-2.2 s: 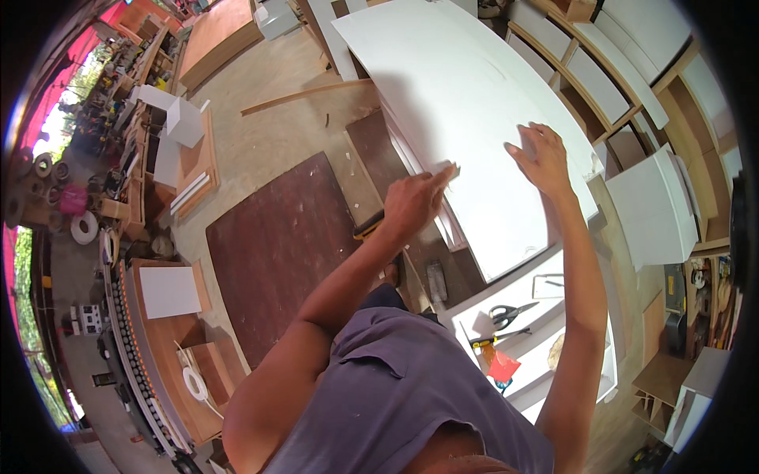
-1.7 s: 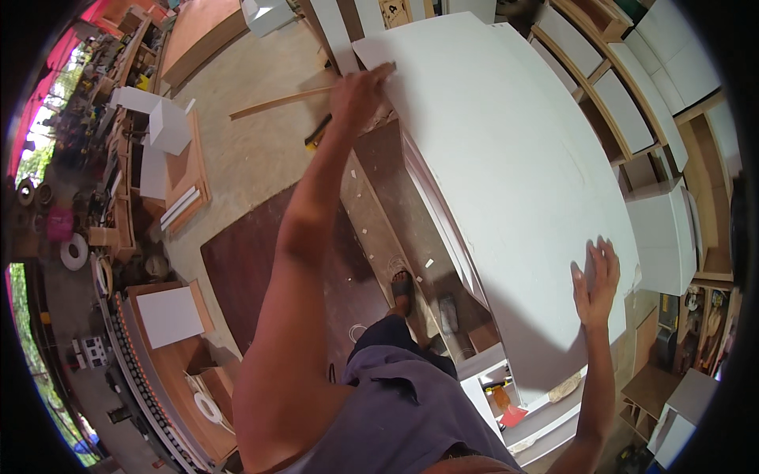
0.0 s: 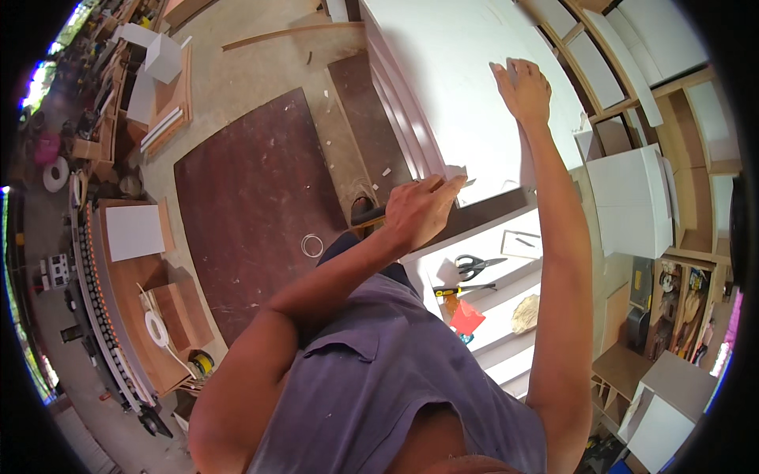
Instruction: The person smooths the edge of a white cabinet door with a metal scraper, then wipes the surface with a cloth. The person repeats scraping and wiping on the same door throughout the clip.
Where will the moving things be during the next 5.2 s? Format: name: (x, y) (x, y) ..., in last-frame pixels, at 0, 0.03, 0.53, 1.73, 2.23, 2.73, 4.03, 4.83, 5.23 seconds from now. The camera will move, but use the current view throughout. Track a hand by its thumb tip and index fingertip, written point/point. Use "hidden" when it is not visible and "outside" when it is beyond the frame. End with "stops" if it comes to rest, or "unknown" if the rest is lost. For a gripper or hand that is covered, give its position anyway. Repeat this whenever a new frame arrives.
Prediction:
yellow and black utility knife (scraper): (375, 217) (374, 217) (320, 57) (346, 94) (344, 83) (342, 73) (371, 129) (357, 99) outside
left hand: (450, 207)/(466, 185) (451, 201)/(466, 179) (377, 22)/(382, 11) (399, 72)/(410, 55) (456, 213)/(469, 200) (385, 32)/(386, 19) (430, 114)/(434, 96) (405, 70)/(408, 51) outside
right hand: (497, 68)/(512, 61) (498, 69)/(513, 62) (505, 81)/(520, 70) (500, 72)/(517, 62) (502, 71)/(520, 64) (507, 84)/(522, 71) (498, 74)/(521, 63) (504, 82)/(522, 68) (504, 95)/(525, 73)

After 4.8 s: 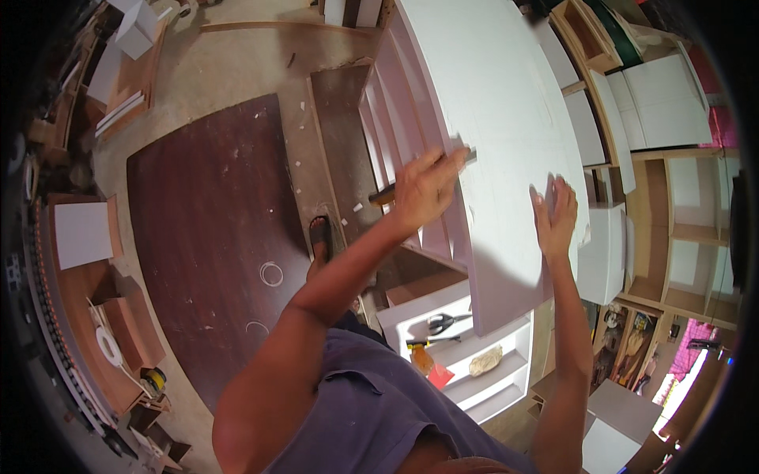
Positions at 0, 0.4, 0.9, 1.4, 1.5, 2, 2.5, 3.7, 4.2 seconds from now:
yellow and black utility knife (scraper): (387, 194) (330, 6) outside (400, 268) (417, 321) (361, 132) (326, 23) outside (349, 38)
left hand: (452, 171)/(466, 153) outside outside (462, 272)/(486, 262) (469, 325)/(492, 320) (475, 277)/(488, 262) outside outside (401, 17)/(412, 1)
right hand: (537, 197)/(556, 181) (534, 210)/(556, 187) (532, 205)/(556, 185) (529, 188)/(553, 174) (529, 186)/(553, 172) (533, 189)/(553, 177) (535, 206)/(555, 188) (535, 210)/(557, 193) (534, 210)/(557, 196)

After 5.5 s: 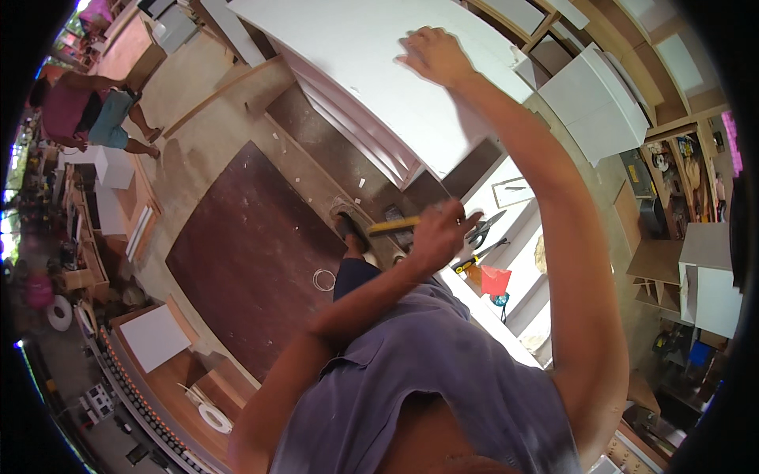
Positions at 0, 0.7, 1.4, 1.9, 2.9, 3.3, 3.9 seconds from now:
yellow and black utility knife (scraper): (401, 224) (463, 233) (465, 221) stops
crumpled beige cloth: (541, 254) (541, 254) (541, 254) (555, 254) (401, 39) (384, 86) (367, 87)
left hand: (455, 225)/(472, 211) (484, 215)/(484, 214) (334, 254)/(337, 243) (267, 273)/(264, 266) (384, 43)/(390, 18) (385, 94)/(402, 89) (375, 137)/(410, 107)
right hand: (393, 69)/(403, 42) (471, 311)/(481, 297) (559, 264)/(545, 251) (567, 253)/(566, 255) (500, 178)/(501, 174) (481, 136)/(487, 138) (467, 124)/(469, 125)

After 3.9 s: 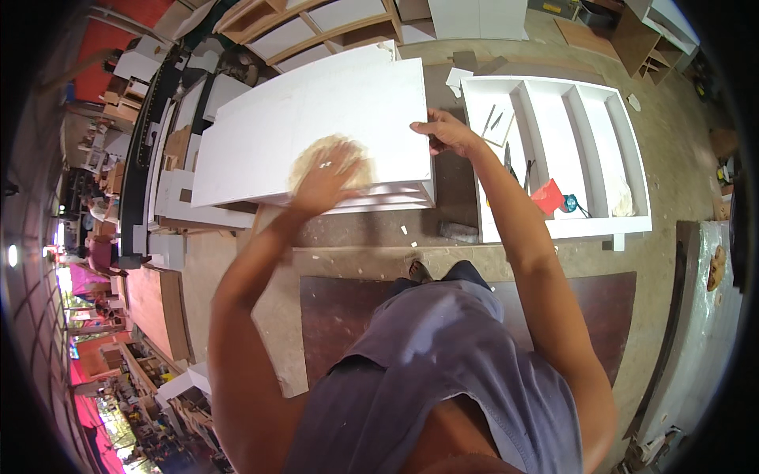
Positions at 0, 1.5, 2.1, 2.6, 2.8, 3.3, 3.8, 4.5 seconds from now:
crumpled beige cloth: (333, 169) (401, 162) (376, 165) (338, 168) (252, 190) (264, 186) (217, 196) (270, 187)
left hand: (370, 195)/(369, 155) (394, 154)/(377, 135) (361, 164)/(336, 158) (336, 170)/(333, 154) (269, 190)/(269, 177) (286, 196)/(279, 174) (215, 187)/(208, 183) (246, 188)/(238, 188)
right hand: (412, 126)/(416, 123) (420, 123)/(429, 122) (426, 124)/(439, 126) (403, 125)/(392, 86) (362, 140)/(362, 108) (367, 140)/(369, 112) (368, 131)/(373, 110) (260, 162)/(260, 141)

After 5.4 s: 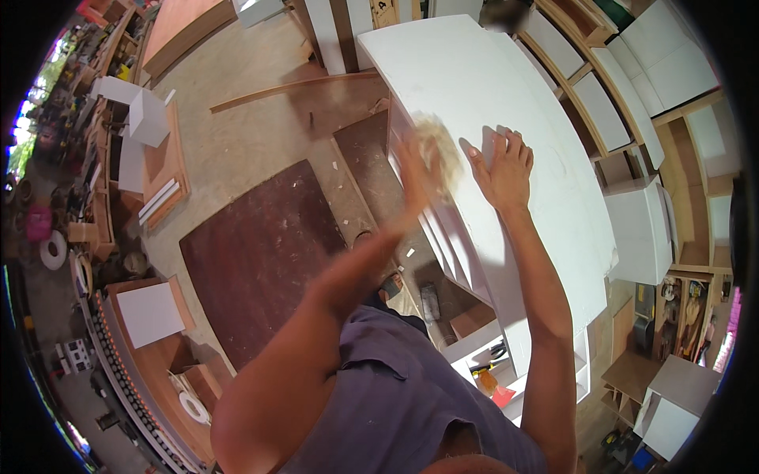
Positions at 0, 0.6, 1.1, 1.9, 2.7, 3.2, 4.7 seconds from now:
crumpled beige cloth: (433, 158) (405, 103) (358, 52) (364, 47) (371, 57) (420, 121) (388, 55)
left hand: (428, 147)/(416, 130) (395, 78)/(386, 70) (359, 42)/(350, 40) (375, 51)/(360, 38) (390, 57)/(365, 34) (449, 133)/(422, 105) (402, 65)/(419, 47)
right hand: (469, 150)/(495, 132) (472, 161)/(498, 137) (469, 164)/(497, 138) (438, 83)/(449, 71) (434, 80)/(448, 66) (439, 76)/(448, 69) (554, 328)/(566, 341)

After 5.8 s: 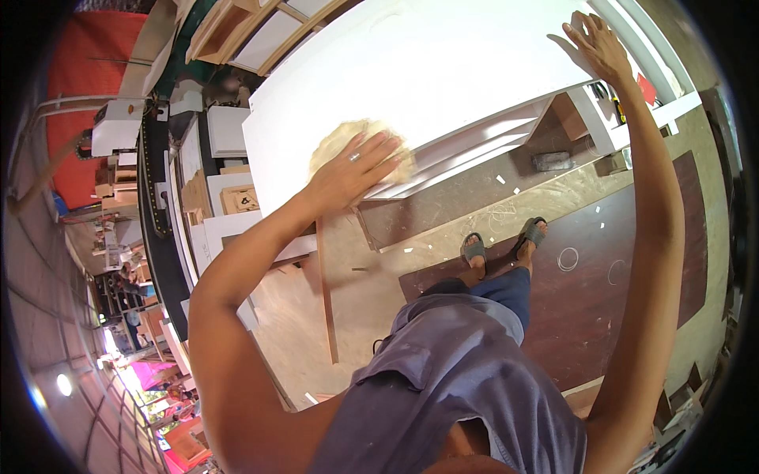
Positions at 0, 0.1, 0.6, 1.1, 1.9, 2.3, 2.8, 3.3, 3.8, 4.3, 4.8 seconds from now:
crumpled beige cloth: (359, 154) (352, 158) (389, 141) (361, 162) (512, 86) (387, 135) (568, 59) (566, 74) (576, 69) (567, 75) (571, 74)
left hand: (380, 178)/(403, 159) (370, 180)/(393, 162) (416, 164)/(432, 141) (386, 176)/(402, 153) (553, 101)/(546, 61) (421, 148)/(409, 109) (612, 83)/(593, 47) (591, 86)/(579, 52) (592, 79)/(586, 44) (577, 80)/(568, 51) (579, 79)/(572, 52)
right hand: (578, 38)/(562, 18) (583, 35)/(565, 16) (567, 34)/(575, 25) (569, 31)/(572, 22) (576, 33)/(562, 4) (601, 6)/(581, 36) (621, 2)/(581, 18) (585, 24)/(569, 23) (578, 33)/(576, 32) (577, 28)/(579, 28) (576, 30)/(582, 34)

